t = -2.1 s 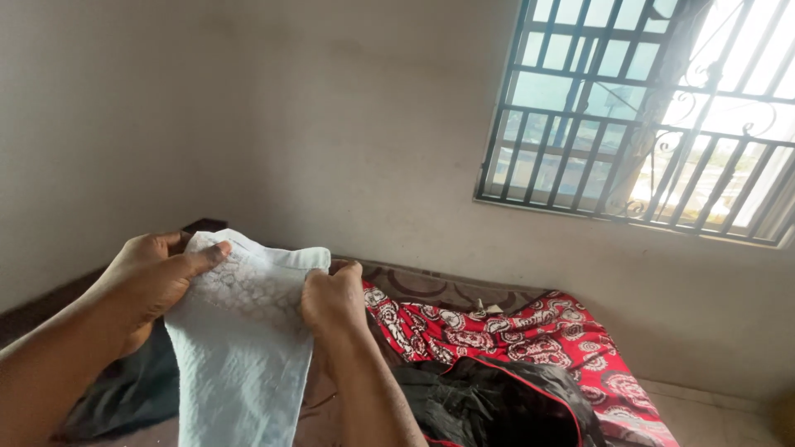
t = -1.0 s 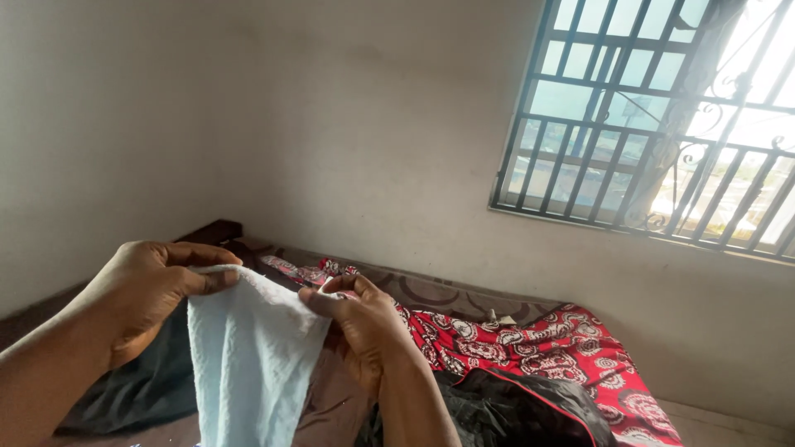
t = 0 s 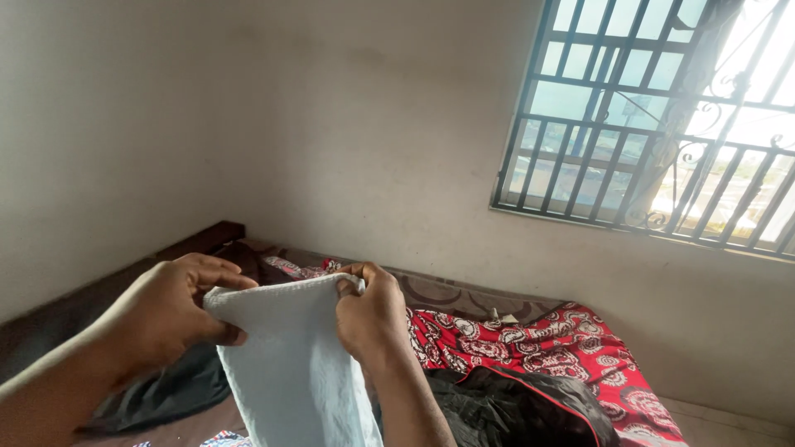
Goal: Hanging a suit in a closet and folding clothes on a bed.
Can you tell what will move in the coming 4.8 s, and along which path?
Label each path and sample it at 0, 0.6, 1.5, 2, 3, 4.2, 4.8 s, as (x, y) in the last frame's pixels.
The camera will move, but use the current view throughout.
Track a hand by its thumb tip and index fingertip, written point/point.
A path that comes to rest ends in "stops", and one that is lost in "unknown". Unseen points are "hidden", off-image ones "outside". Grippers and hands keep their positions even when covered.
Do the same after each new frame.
light blue towel: (294, 366) (268, 348) (291, 324) (324, 330) (308, 342) (359, 387) (335, 399)
left hand: (246, 340)/(256, 293) (240, 265)/(240, 277) (259, 259)/(291, 269) (230, 255)/(304, 282) (261, 279)/(327, 301) (371, 335)/(360, 349) (354, 354)/(335, 364)
right hand: (346, 281)/(338, 279) (347, 261)/(346, 263) (337, 292)/(363, 315) (370, 273)/(323, 279) (337, 269)/(328, 270) (420, 336)/(362, 326) (409, 366)/(394, 374)

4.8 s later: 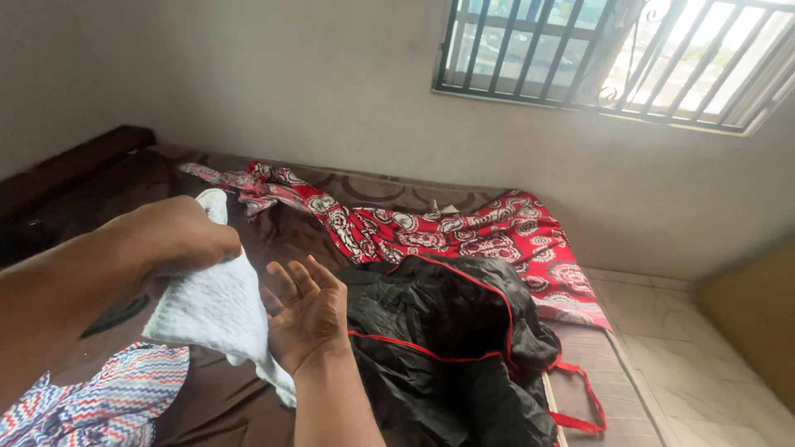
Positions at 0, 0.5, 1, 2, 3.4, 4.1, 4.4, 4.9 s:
light blue towel: (216, 298) (252, 292) (254, 305) (288, 324) (281, 331) (261, 322) (267, 320) (273, 318)
left hand: (233, 250)/(217, 263) (260, 243)/(273, 261) (245, 260)/(266, 263) (279, 276)/(294, 290) (255, 285)/(279, 291) (245, 289)/(266, 286) (271, 289)/(289, 295) (276, 284)/(295, 296)
right hand: (311, 258)/(295, 267) (307, 257)/(260, 263) (331, 272)/(274, 264) (321, 306)/(303, 299) (274, 276)/(281, 291) (310, 293)/(301, 309) (319, 295)/(284, 304) (339, 301)/(288, 309)

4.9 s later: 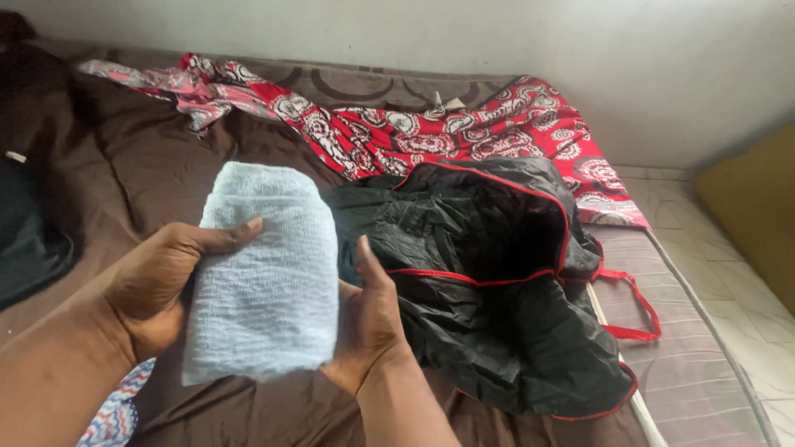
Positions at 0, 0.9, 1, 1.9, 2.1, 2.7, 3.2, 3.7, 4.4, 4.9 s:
light blue towel: (265, 273) (280, 288) (281, 287) (235, 311) (230, 301) (231, 282) (253, 280) (179, 298) (192, 309) (181, 382)
left hand: (259, 224)/(292, 238) (276, 235)/(279, 230) (278, 226)/(296, 231) (206, 237)/(260, 254) (189, 211)/(257, 230) (216, 202)/(268, 224) (222, 226)/(199, 210) (105, 212)/(174, 215) (114, 219)/(195, 224) (136, 304)/(165, 316)
right hand: (358, 238)/(284, 256) (307, 253)/(276, 257) (293, 251)/(264, 258) (316, 238)/(287, 258) (319, 230)/(284, 256) (287, 257)/(264, 262) (273, 251)/(252, 248) (200, 246)/(199, 250) (209, 245)/(291, 241) (198, 330)/(228, 333)

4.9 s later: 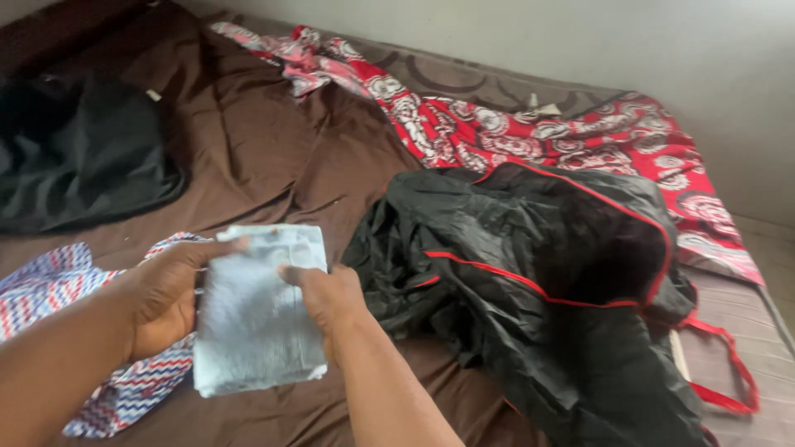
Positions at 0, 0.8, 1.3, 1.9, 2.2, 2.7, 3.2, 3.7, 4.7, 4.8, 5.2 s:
light blue towel: (261, 310) (286, 353) (293, 346) (284, 304) (289, 301) (276, 300) stops
red, white and blue zigzag shirt: (93, 329) (93, 329) (93, 329) (93, 329) (93, 329) (93, 329) (93, 329) (47, 326) outside outside outside
left hand: (233, 233)/(251, 251) (257, 334)/(250, 320) (276, 349)/(264, 338) (269, 300)/(252, 277) (271, 348)/(277, 303) (199, 338)/(202, 302) (98, 372)/(54, 312) (99, 377)/(88, 367) outside outside outside
right hand: (277, 270)/(296, 282) (304, 335)/(332, 321) (314, 351)/(336, 309) (307, 302)/(322, 260) (296, 345)/(302, 300) (244, 354)/(249, 303) (163, 366)/(168, 319) (149, 367)/(155, 324) outside/(23, 151) outside/(26, 129) outside

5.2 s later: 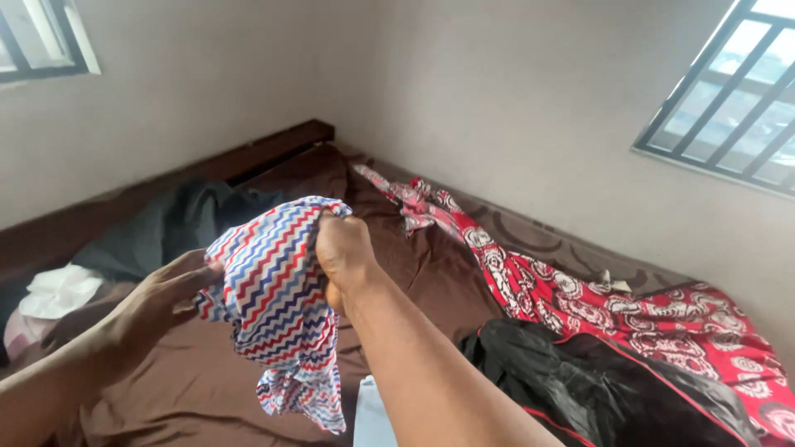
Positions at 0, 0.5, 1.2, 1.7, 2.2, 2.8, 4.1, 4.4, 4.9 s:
red, white and blue zigzag shirt: (280, 298) (283, 261) (310, 264) (343, 277) (353, 263) (365, 254) (375, 259) (396, 265) (422, 270)
left hand: (213, 260)/(227, 260) (228, 269)/(223, 239) (247, 163)/(258, 175) (324, 155)/(323, 173) (329, 200)/(357, 162) (326, 143)/(344, 135) (369, 133)/(366, 129) (382, 143)/(380, 149) (417, 214)/(402, 226)
right hand: (328, 210)/(309, 223) (346, 176)/(313, 180) (337, 186)/(318, 187) (323, 165)/(340, 135) (373, 182)/(370, 162) (374, 182)/(379, 143) (387, 164)/(388, 159) (410, 181)/(405, 169) (438, 192)/(441, 175)

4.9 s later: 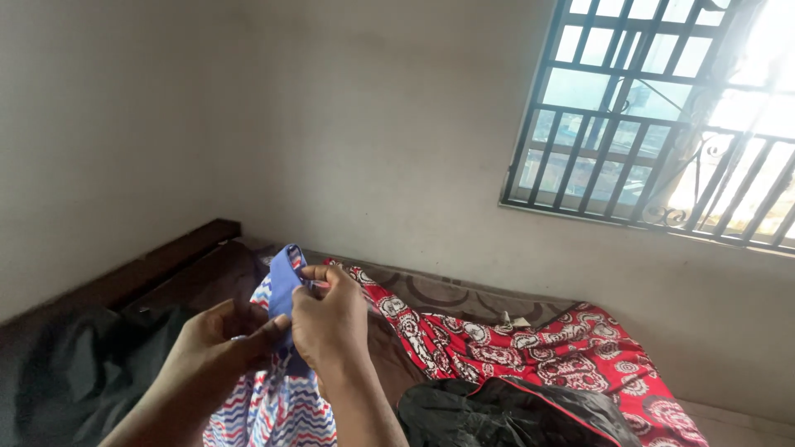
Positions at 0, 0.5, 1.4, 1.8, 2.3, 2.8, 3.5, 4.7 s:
red, white and blue zigzag shirt: (276, 372) (277, 384) (281, 398) (280, 403) (284, 407) (272, 422) (272, 426) (253, 446)
left hand: (283, 315)/(274, 327) (257, 299)/(274, 328) (266, 337)/(277, 335) (256, 333)/(268, 337) (273, 365)/(278, 360) (272, 366)/(276, 357) (264, 356)/(274, 352) (246, 356)/(252, 362)
right hand: (299, 291)/(304, 273) (287, 307)/(311, 281) (283, 318)/(286, 305) (280, 329)/(287, 318) (292, 299)/(301, 285) (249, 341)/(258, 326) (258, 331)/(257, 330) (256, 340)/(271, 347)

